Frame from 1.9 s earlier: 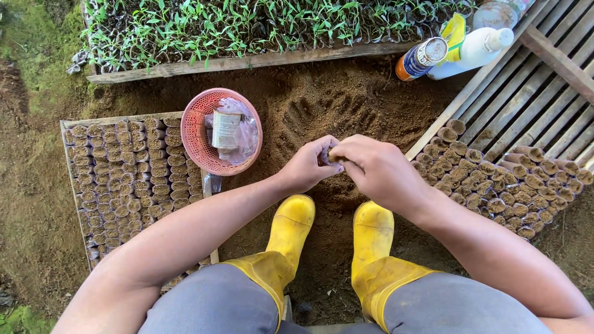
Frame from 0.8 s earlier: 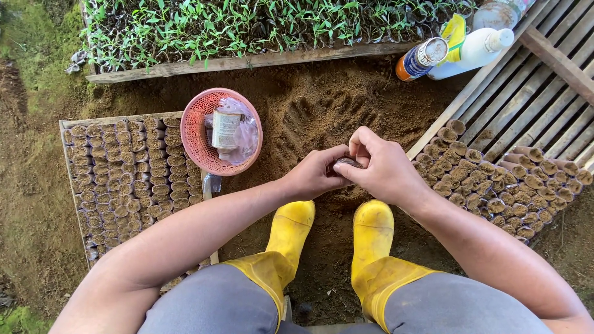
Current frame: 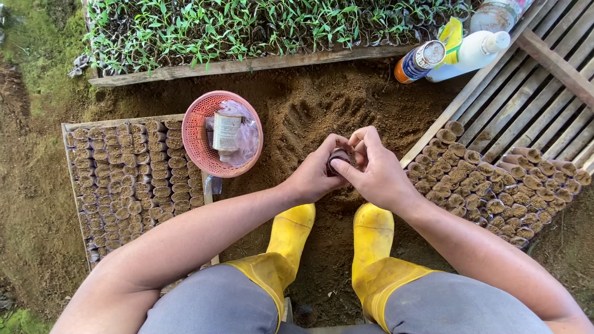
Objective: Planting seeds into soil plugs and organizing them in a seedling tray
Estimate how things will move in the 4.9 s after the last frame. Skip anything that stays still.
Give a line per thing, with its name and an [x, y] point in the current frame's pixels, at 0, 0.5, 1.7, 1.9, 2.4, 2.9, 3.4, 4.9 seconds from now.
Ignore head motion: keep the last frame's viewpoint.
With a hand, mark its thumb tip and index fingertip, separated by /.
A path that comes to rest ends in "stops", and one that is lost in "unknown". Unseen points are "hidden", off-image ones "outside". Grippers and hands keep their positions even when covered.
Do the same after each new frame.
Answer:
small soil-filled plastic seedling bag: [338, 161] [327, 156] [334, 161] [336, 162] [335, 164] [335, 166] [335, 163] [331, 155]
left hand: [353, 177]/[352, 148] [341, 168]/[338, 144] [320, 130]/[348, 150] [322, 132]/[353, 154] [352, 184]/[344, 149] [354, 179]/[354, 156] [347, 175]/[348, 158] [339, 167]/[346, 148]
right hand: [336, 164]/[352, 146] [351, 178]/[354, 166] [334, 161]/[336, 144] [330, 165]/[336, 139] [339, 167]/[341, 139] [338, 166]/[342, 139] [338, 155]/[340, 143] [344, 158]/[332, 151]

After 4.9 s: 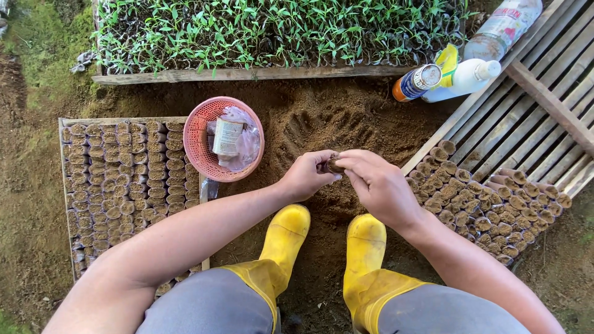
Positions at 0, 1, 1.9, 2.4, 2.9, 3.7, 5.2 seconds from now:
small soil-filled plastic seedling bag: [332, 165] [340, 172] [344, 168] [347, 168] [342, 171] [338, 163] [342, 169]
left hand: [338, 178]/[346, 160] [351, 182]/[357, 168] [350, 182]/[356, 161] [353, 182]/[355, 165] [353, 184]/[355, 167] [345, 175]/[349, 153] [349, 180]/[359, 163]
right hand: [346, 169]/[335, 162] [339, 166]/[339, 150] [339, 170]/[342, 150] [348, 165]/[347, 149] [343, 169]/[345, 151] [355, 200]/[348, 200] [338, 173]/[341, 148]

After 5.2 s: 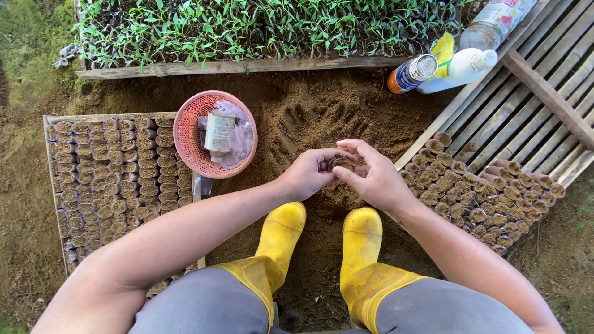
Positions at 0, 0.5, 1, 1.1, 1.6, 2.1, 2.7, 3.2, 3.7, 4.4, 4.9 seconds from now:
small soil-filled plastic seedling bag: [338, 164] [336, 167] [340, 168] [337, 168] [336, 165] [340, 166] [351, 168] [377, 163] [444, 148] [550, 161] [554, 167]
left hand: [345, 175]/[355, 157] [355, 174]/[359, 157] [353, 178]/[359, 158] [355, 180]/[360, 158] [352, 178]/[355, 158] [355, 179]/[357, 160] [365, 180]/[370, 161] [378, 173]/[387, 157] [445, 160]/[453, 142] [541, 173]/[559, 157] [532, 181]/[532, 153]
right hand: [333, 168]/[337, 142] [333, 162]/[332, 142] [334, 170]/[333, 148] [335, 166]/[336, 147] [341, 163]/[345, 143] [340, 171]/[344, 140] [350, 170]/[354, 143] [381, 158]/[380, 136] [468, 153]/[458, 144] [574, 165]/[568, 162] [573, 172]/[567, 168]

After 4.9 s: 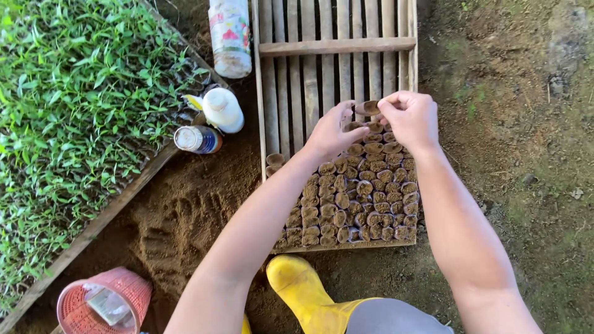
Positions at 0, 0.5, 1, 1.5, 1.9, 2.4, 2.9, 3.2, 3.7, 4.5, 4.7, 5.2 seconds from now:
small clear plastic seedling bag: hidden hidden hidden hidden hidden hidden hidden hidden hidden [150, 297] [166, 282] [180, 298]
left hand: [368, 131]/[354, 103] [374, 132]/[361, 109] [378, 136]/[366, 111] [375, 138]/[363, 111] [373, 140]/[364, 111] [342, 150]/[341, 126] [172, 265]/[181, 248] [124, 301]/[129, 283] [106, 310]/[108, 303] [157, 300]/[154, 298] [167, 292]/[166, 288] [175, 299]/[172, 295]
right hand: [382, 105]/[376, 103] [378, 110]/[374, 110] [379, 112]/[375, 106] [380, 112]/[371, 105] [373, 116]/[369, 105] [379, 103]/[376, 98] [233, 214]/[220, 205] [147, 300]/[149, 292] [119, 315]/[122, 316] [150, 302]/[125, 291] [172, 281]/[159, 273] [179, 301]/[174, 297]

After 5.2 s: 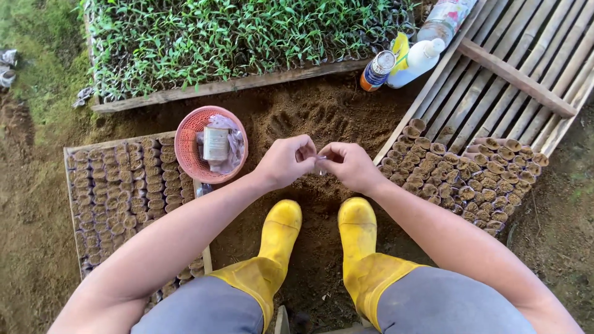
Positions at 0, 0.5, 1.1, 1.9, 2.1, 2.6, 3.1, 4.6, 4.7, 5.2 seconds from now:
small clear plastic seedling bag: [319, 163] [320, 150] [318, 141] [313, 141] [314, 141] [304, 131] [309, 139] [313, 143] stops
left hand: [316, 162]/[315, 158] [309, 137]/[313, 132] [311, 140]/[314, 129] [306, 142]/[310, 135] [310, 142]/[311, 138] [293, 143]/[304, 134] [289, 161]/[311, 145] [297, 165]/[314, 148] stops
right hand: [318, 165]/[315, 160] [316, 151]/[317, 152] [317, 144]/[320, 143] [314, 142]/[315, 141] [312, 141]/[312, 141] [323, 153]/[324, 132] [337, 132]/[341, 113] [329, 147]/[312, 135] [327, 144]/[310, 132] [335, 174]/[331, 165]

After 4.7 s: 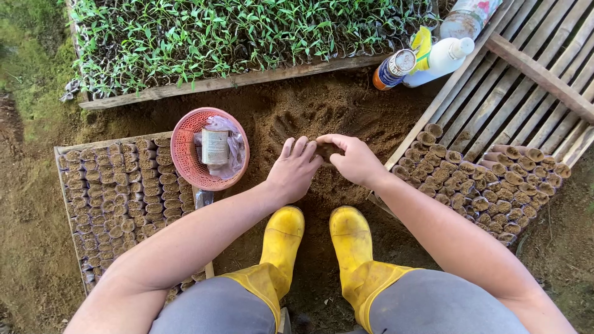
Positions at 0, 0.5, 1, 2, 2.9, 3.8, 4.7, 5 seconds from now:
small clear plastic seedling bag: [320, 151] [321, 153] hidden hidden [325, 164] [329, 168] [318, 162] [317, 161]
left hand: [305, 174]/[320, 160] [302, 173]/[321, 157] [305, 172]/[320, 160] [323, 179]/[332, 170] [308, 133]/[334, 154] [320, 139]/[343, 162] [300, 132]/[329, 155] [299, 131]/[328, 156]
right hand: [336, 157]/[318, 141] [342, 180]/[337, 170] [331, 150]/[323, 144] [335, 162]/[320, 155] [327, 158]/[331, 153] [332, 160]/[334, 154] [341, 151]/[335, 147] [334, 185]/[329, 176]

